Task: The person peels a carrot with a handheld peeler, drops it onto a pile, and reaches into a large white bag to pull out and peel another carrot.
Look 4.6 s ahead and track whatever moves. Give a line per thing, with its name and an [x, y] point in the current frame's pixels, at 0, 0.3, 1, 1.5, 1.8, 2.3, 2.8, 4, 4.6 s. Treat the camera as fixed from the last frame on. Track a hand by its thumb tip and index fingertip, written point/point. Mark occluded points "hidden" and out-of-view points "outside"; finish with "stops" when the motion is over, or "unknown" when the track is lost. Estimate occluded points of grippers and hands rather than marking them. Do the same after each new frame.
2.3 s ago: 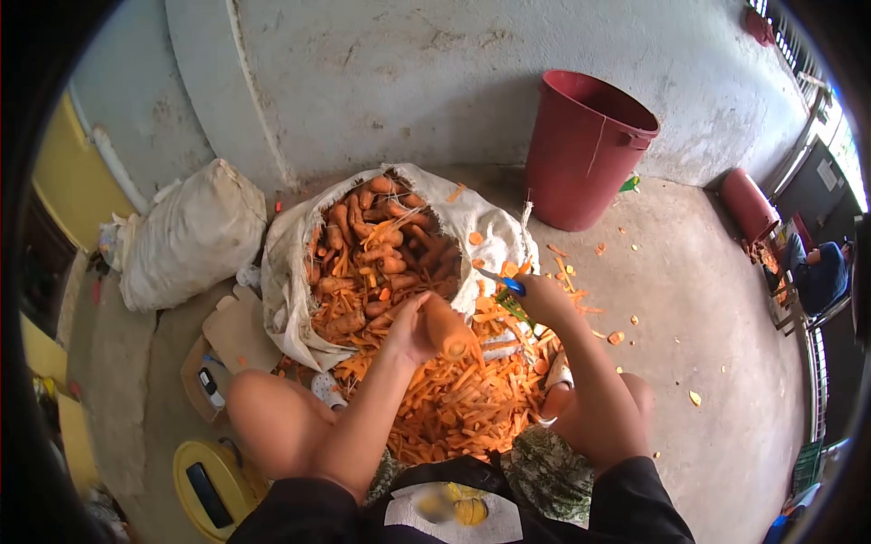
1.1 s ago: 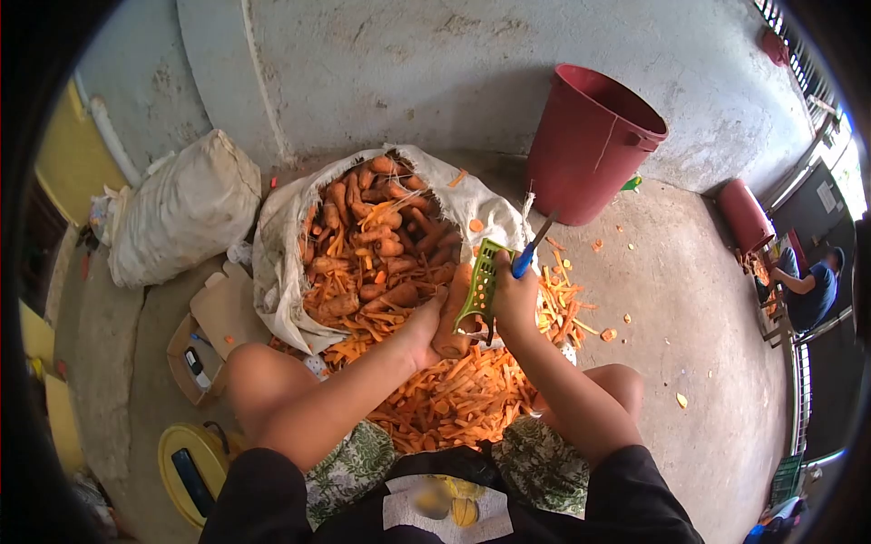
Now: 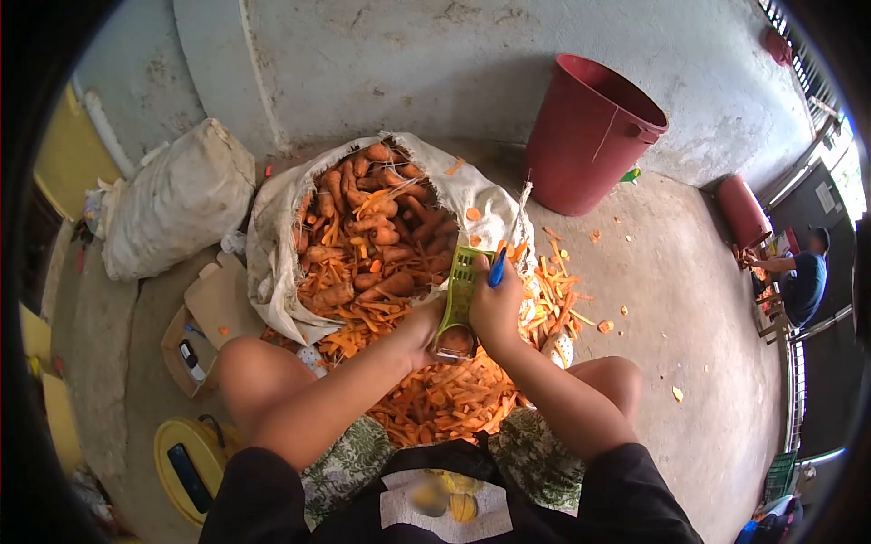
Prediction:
large carrot: [457, 340] [479, 347] [479, 342] [480, 352] [451, 335] [462, 329] [482, 347] stops
green peeler with grater holes: [461, 299] [547, 235] [552, 237] [542, 241] [472, 291] [523, 250] [547, 243] [534, 250] [547, 245]
blue-handled knife: [501, 258] [593, 221] [606, 218] [578, 217] [526, 260] [579, 229] [585, 221] [576, 226] [587, 228]
left hand: [452, 292]/[472, 304] [478, 316]/[490, 342] [480, 313]/[496, 333] [479, 323]/[491, 341] [455, 292]/[474, 306] [457, 297]/[477, 311] [477, 314]/[488, 335] [478, 322]/[492, 345] [487, 317]/[500, 339]
right hand: [481, 256]/[481, 272] [571, 216]/[566, 226] [581, 217]/[573, 225] [565, 222]/[563, 234] [497, 253]/[494, 268] [552, 225]/[541, 236] [572, 228]/[570, 237] [560, 228]/[556, 240] [570, 226]/[563, 238]

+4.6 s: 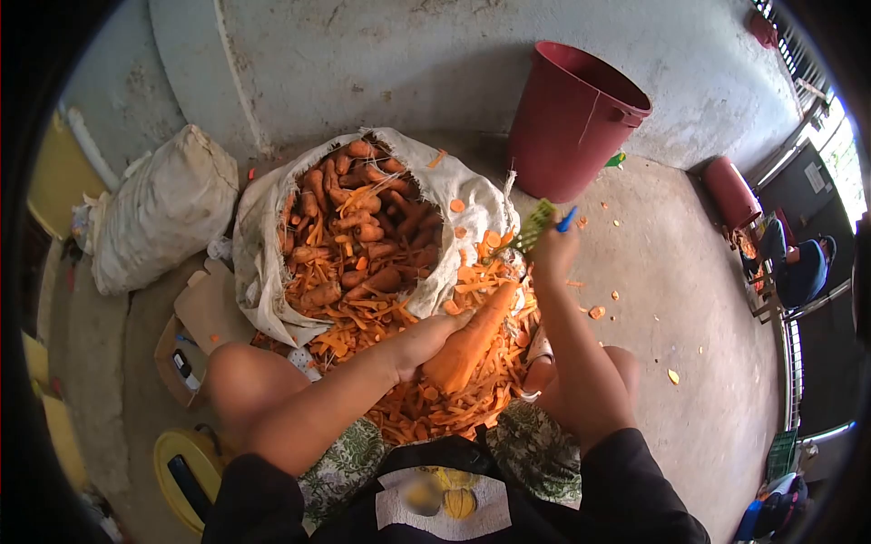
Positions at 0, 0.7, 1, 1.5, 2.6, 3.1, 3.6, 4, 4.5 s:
large carrot: [470, 343] [474, 345] [445, 337] [463, 336] [435, 285] [456, 330] [416, 282] [429, 298] [418, 277]
green peeler with grater holes: [531, 233] [537, 229] [454, 293] [535, 229] [493, 303] [499, 309] [466, 327] [474, 327] [470, 334]
blue-handled knife: [572, 214] [581, 211] [498, 255] [587, 208] [479, 261] [474, 262] [462, 247] [465, 248] [442, 285]
left hand: [471, 308]/[487, 330] [475, 316]/[486, 329] [443, 286]/[467, 301] [460, 305]/[477, 325] [438, 313]/[426, 290] [456, 346]/[454, 319] [413, 280]/[409, 251] [427, 325]/[424, 286] [422, 300]/[416, 267]
right hand: [554, 212]/[547, 225] [558, 209]/[552, 220] [474, 252]/[474, 268] [561, 208]/[550, 221] [479, 276]/[483, 272] [484, 279]/[489, 279] [444, 281]/[431, 283] [449, 272]/[456, 284] [453, 300]/[459, 295]

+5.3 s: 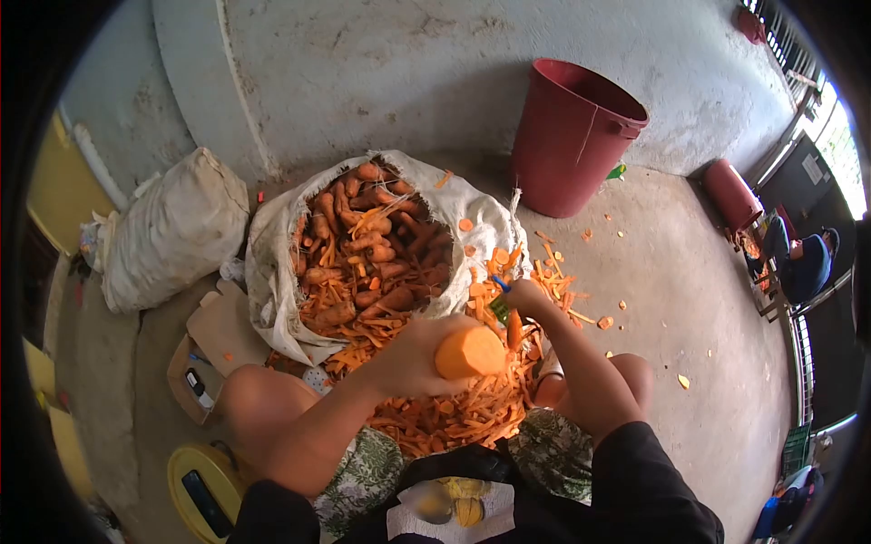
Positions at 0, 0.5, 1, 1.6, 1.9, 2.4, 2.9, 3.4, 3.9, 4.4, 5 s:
large carrot: [470, 354] [435, 317] [533, 201] hidden hidden hidden hidden hidden hidden hidden hidden
large carrot: hidden hidden hidden hidden hidden hidden hidden hidden [442, 233] [467, 345] [470, 341]
green peeler with grater holes: [501, 310] [471, 354] [572, 230] [553, 277] [543, 296] [554, 307] [558, 311] [562, 311] [549, 277] [492, 290] [479, 304]
blue-handled knife: [495, 279] [491, 279] [563, 183] [576, 233] [554, 251] [537, 276] [550, 290] [555, 290] [558, 246] [545, 246] [514, 254]
left hand: [470, 377]/[481, 332] [434, 341]/[425, 305] [426, 343]/[409, 325] [409, 333]/[392, 332] [381, 337]/[370, 345] [417, 287]/[413, 285] [444, 275]/[449, 261] [442, 269]/[440, 258] [427, 224]/[438, 239] [473, 304]/[493, 314] [461, 311]/[483, 318]
right hand: [499, 298]/[507, 300] [461, 315]/[445, 312] [552, 194]/[552, 202] [556, 243]/[548, 248] [538, 264]/[539, 274] [545, 291]/[550, 292] [553, 297]/[559, 299] [558, 298]/[563, 299] [553, 258]/[559, 263] [517, 249]/[507, 265] [502, 265]/[502, 276]

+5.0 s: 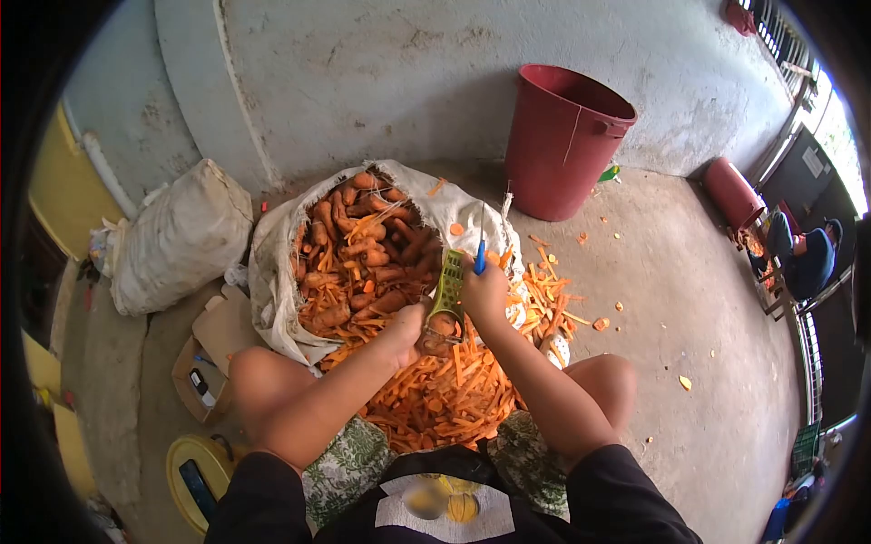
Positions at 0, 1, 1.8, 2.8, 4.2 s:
large carrot: [440, 330] [450, 334] [428, 343] [459, 358] [434, 330]
green peeler with grater holes: [448, 295] [525, 255] [459, 287] [518, 258] [505, 255]
blue-handled knife: [480, 248] [563, 242] [508, 249] [553, 240] [549, 227]
left hand: [431, 302]/[452, 309] [444, 316]/[461, 331] [435, 310]/[456, 322] [456, 327]/[466, 349] [436, 303]/[455, 321]
right hand: [468, 257]/[470, 269] [544, 236]/[534, 247] [484, 245]/[478, 263] [535, 237]/[527, 243] [526, 230]/[516, 242]

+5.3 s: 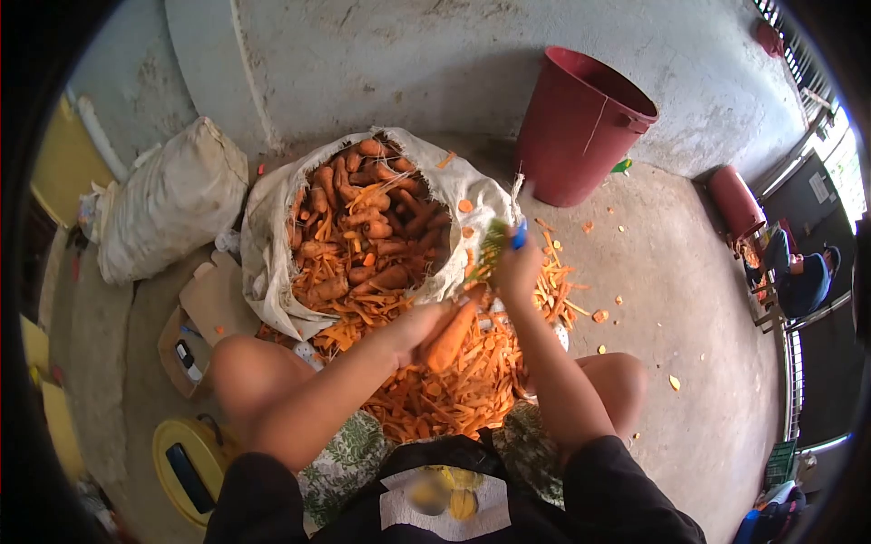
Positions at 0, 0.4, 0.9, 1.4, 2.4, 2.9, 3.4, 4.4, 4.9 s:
large carrot: [450, 336] [438, 333] [452, 326] [475, 338] [447, 331] [460, 317] [449, 330] [472, 333] [439, 298]
green peeler with grater holes: [489, 256] [455, 288] [526, 245] [532, 246] [454, 294] [537, 238] [465, 276] [514, 249] [469, 280]
blue-handled knife: [521, 228] [505, 242] [578, 219] [575, 230] [496, 255] [584, 225] [504, 238] [554, 229] [510, 243]
left hand: [452, 301]/[469, 315] [442, 285]/[461, 297] [453, 295]/[473, 316] [471, 308]/[487, 327] [440, 288]/[459, 294] [455, 296]/[477, 308] [449, 293]/[468, 304] [472, 307]/[487, 327] [437, 274]/[458, 285]
right hand: [511, 234]/[509, 239] [484, 239]/[478, 259] [555, 223]/[543, 236] [557, 222]/[546, 235] [481, 245]/[478, 260] [560, 220]/[547, 231] [495, 239]/[495, 254] [541, 229]/[536, 244] [494, 239]/[494, 253]

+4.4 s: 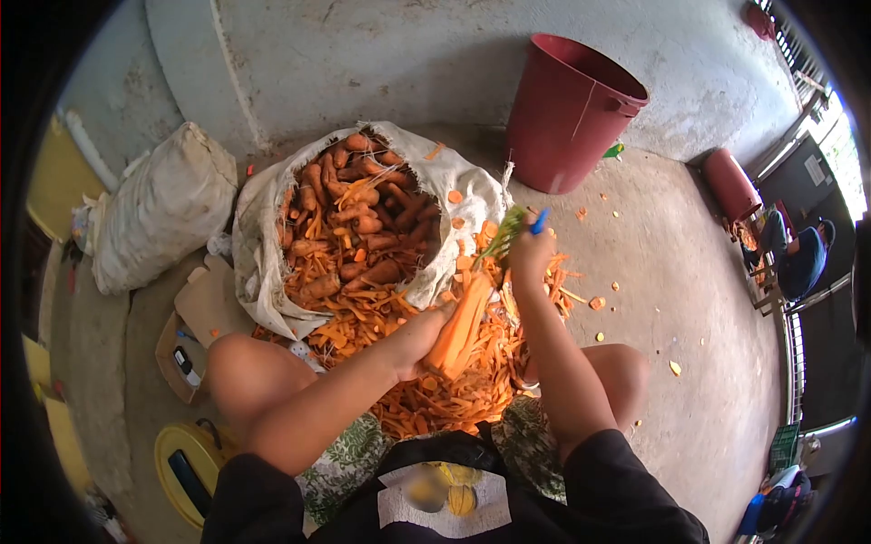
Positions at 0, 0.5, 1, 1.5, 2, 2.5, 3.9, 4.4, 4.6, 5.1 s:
large carrot: [460, 326] [426, 292] [421, 293] [434, 299] [445, 313] [417, 290] [413, 290] [425, 290] [423, 292] [445, 321]
green peeler with grater holes: [502, 238] [456, 272] [467, 265] [446, 285] [517, 230] [473, 268] [462, 276] [439, 277] [441, 277] [464, 254]
blue-handled knife: [543, 216] [497, 232] [521, 229] [486, 240] [561, 213] [493, 213] [507, 215] [489, 226] [488, 232] [506, 221]
left hand: [459, 300]/[476, 320] [423, 267]/[445, 277] [418, 270]/[436, 276] [424, 279]/[448, 283] [441, 288]/[462, 309] [426, 284]/[432, 284] [412, 268]/[432, 270] [417, 272]/[441, 273] [417, 271]/[440, 272] [438, 289]/[459, 301]
right hand: [530, 216]/[525, 232] [479, 228]/[480, 243] [493, 225]/[489, 241] [469, 240]/[472, 258] [541, 212]/[533, 225] [475, 218]/[483, 236] [470, 227]/[467, 248] [454, 238]/[455, 253] [461, 239]/[460, 256] [489, 224]/[488, 236]

